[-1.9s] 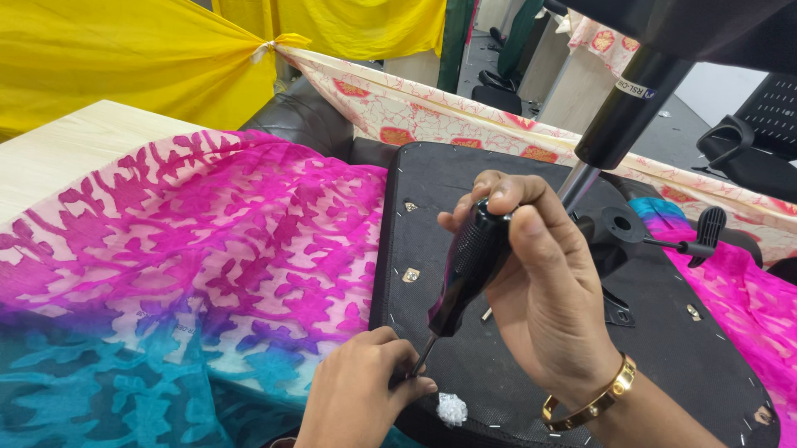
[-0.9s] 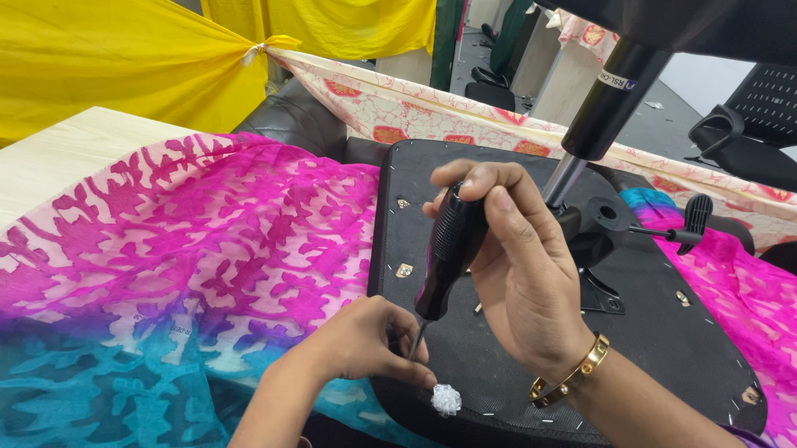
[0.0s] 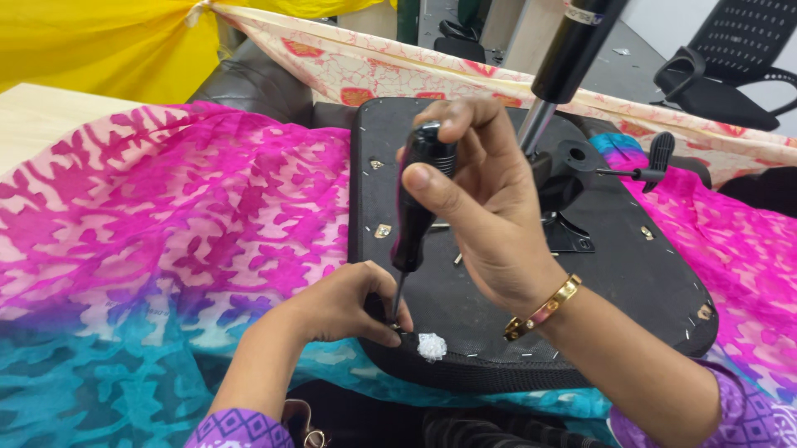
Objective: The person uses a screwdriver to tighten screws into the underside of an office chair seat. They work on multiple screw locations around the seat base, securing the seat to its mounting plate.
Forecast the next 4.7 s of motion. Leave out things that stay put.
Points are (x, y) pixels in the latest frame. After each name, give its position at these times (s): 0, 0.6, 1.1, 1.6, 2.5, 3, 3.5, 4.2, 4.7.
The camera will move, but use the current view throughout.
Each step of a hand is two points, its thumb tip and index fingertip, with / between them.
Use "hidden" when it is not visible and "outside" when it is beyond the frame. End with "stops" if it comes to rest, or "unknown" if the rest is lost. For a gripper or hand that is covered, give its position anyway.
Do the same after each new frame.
black-handled screwdriver: (416, 212) (433, 236) (435, 233) (435, 228) (436, 223) (419, 227) (410, 228) (415, 223) (410, 217)
left hand: (396, 346)/(394, 326) (385, 359)/(381, 338) (382, 349)/(412, 315) (389, 349)/(399, 325) (394, 344)/(393, 326) (387, 344)/(385, 326) (388, 342)/(390, 323) (393, 347)/(398, 323) (395, 349)/(399, 329)
right hand: (411, 180)/(440, 144) (440, 203)/(437, 160) (464, 183)/(447, 153) (461, 182)/(447, 161) (459, 180)/(438, 148) (420, 193)/(427, 158) (431, 185)/(403, 143) (428, 201)/(409, 154) (437, 172)/(413, 131)

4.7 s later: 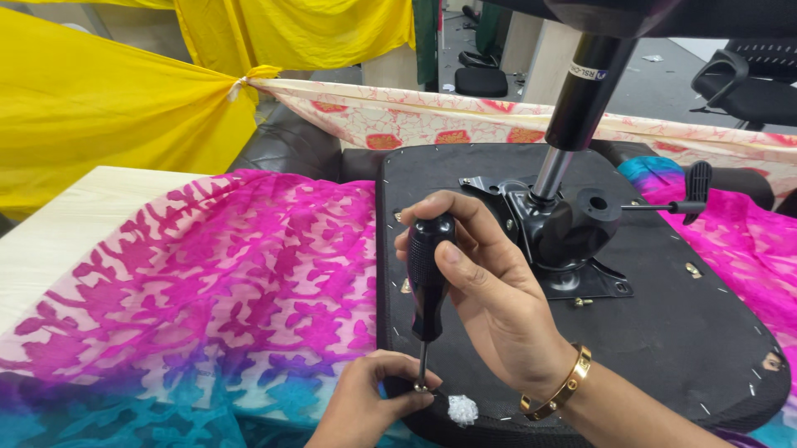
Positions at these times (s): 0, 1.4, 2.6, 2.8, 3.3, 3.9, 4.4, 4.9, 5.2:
black-handled screwdriver: (428, 292) (432, 308) (428, 304) (426, 305) (432, 304) (445, 310) (441, 320) (457, 322) (457, 325)
silver screw: (421, 388) (421, 388) (422, 390) (423, 387) (427, 392) (432, 393) stops
left hand: (430, 404)/(432, 382) (435, 387)/(429, 371) (431, 386)/(425, 361) (431, 382)/(424, 361) (435, 387)/(427, 370) (439, 388)/(431, 373) (438, 389)/(432, 378) (438, 403)/(438, 376) (431, 401)/(439, 371)
right hand: (450, 251)/(424, 210) (450, 247)/(427, 238) (431, 245)/(420, 232) (442, 241)/(416, 237) (423, 265)/(424, 237) (427, 276)/(440, 247) (446, 291)/(443, 268) (469, 276)/(435, 258) (450, 299)/(442, 264)

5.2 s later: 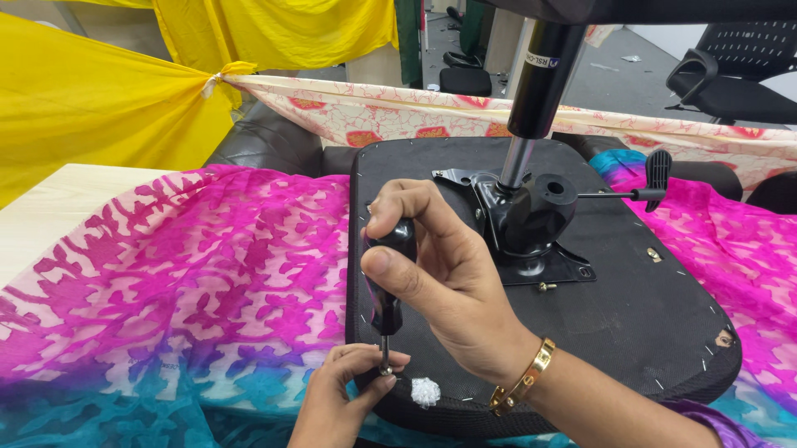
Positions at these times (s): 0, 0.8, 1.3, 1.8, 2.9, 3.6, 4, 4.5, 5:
black-handled screwdriver: (387, 292) (385, 294) (386, 292) (384, 289) (387, 286) (387, 283) (394, 272) (534, 272) (533, 301)
silver screw: (386, 371) (385, 373) (384, 372) (383, 372) (386, 372) (384, 370) (384, 370) (394, 348) (419, 292)
left hand: (394, 385)/(403, 356) (390, 387)/(400, 356) (391, 385)/(392, 357) (394, 387)/(396, 357) (394, 391)/(400, 357) (394, 387)/(398, 355) (394, 380)/(393, 352) (407, 347)/(390, 330) (430, 303)/(417, 277)
right hand: (378, 265)/(376, 234) (399, 260)/(382, 244) (384, 271)/(385, 250) (391, 263)/(388, 245) (429, 224)/(399, 249) (426, 229)/(404, 237) (408, 246)/(410, 210) (562, 242)/(601, 225) (576, 278)/(583, 270)

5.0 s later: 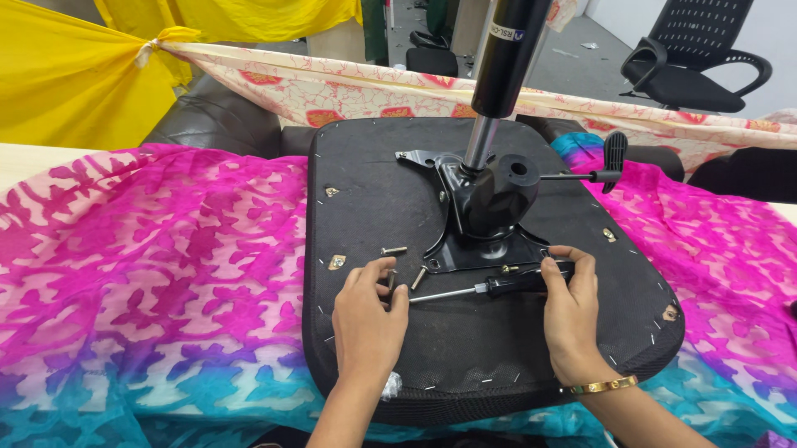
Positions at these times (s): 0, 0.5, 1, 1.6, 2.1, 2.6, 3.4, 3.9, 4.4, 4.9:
black-handled screwdriver: (504, 285) (478, 293) (466, 286) (431, 203) (359, 166) (356, 170) (355, 172) (357, 172) (349, 179) (343, 183)
silver screw: (391, 279) (401, 279) (412, 279) stops
left hand: (402, 290)/(388, 263) (452, 279)/(419, 243) (353, 255)/(336, 239) (351, 262)/(343, 246) (349, 249)/(344, 242) (355, 245)/(346, 238) (354, 243)/(344, 238) (355, 247)/(345, 241) stops
right hand: (547, 261)/(553, 254) (520, 269)/(512, 270) (494, 301)/(491, 268) (447, 191)/(468, 132) (353, 147)/(369, 80) (346, 155)/(361, 83) (346, 160)/(354, 95) (345, 185)/(368, 118) (336, 206)/(325, 186) (336, 228)/(331, 203)

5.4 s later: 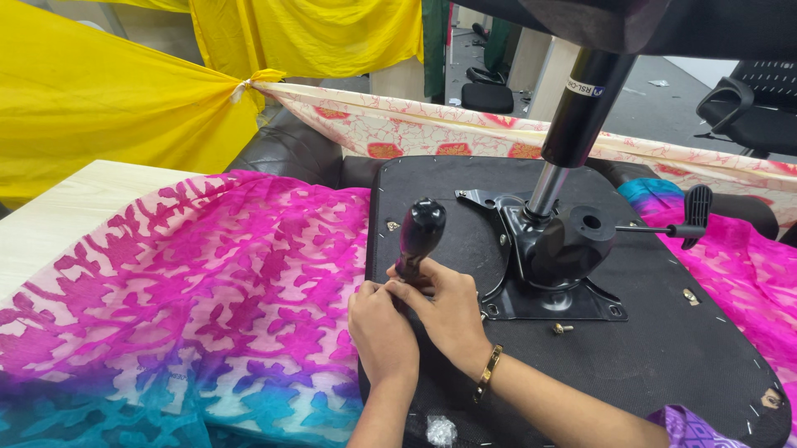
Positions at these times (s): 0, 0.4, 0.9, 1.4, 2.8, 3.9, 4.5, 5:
black-handled screwdriver: (415, 246) (407, 212) (419, 208) (417, 200) (408, 210) (414, 209) (407, 208) (390, 213)
right hand: (392, 284)/(394, 271) (393, 272)/(384, 256) (399, 268)/(389, 263) (403, 235)/(408, 239) (413, 230)/(390, 221) (403, 242)/(399, 222) (389, 246)/(392, 222) (376, 250)/(379, 230)

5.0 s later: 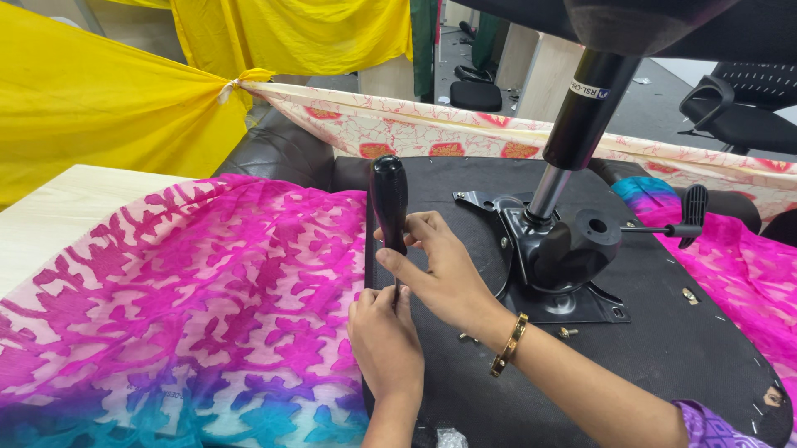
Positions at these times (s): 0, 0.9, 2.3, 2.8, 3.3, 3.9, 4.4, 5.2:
black-handled screwdriver: (392, 218) (391, 225) (380, 233) (408, 218) (407, 216) (410, 219) (398, 217) (404, 210)
right hand: (379, 256)/(381, 235) (390, 263)/(376, 239) (384, 261)/(386, 235) (412, 244)/(398, 232) (393, 250)/(393, 227) (394, 258)/(392, 238) (390, 254)/(385, 211) (393, 244)/(395, 208)

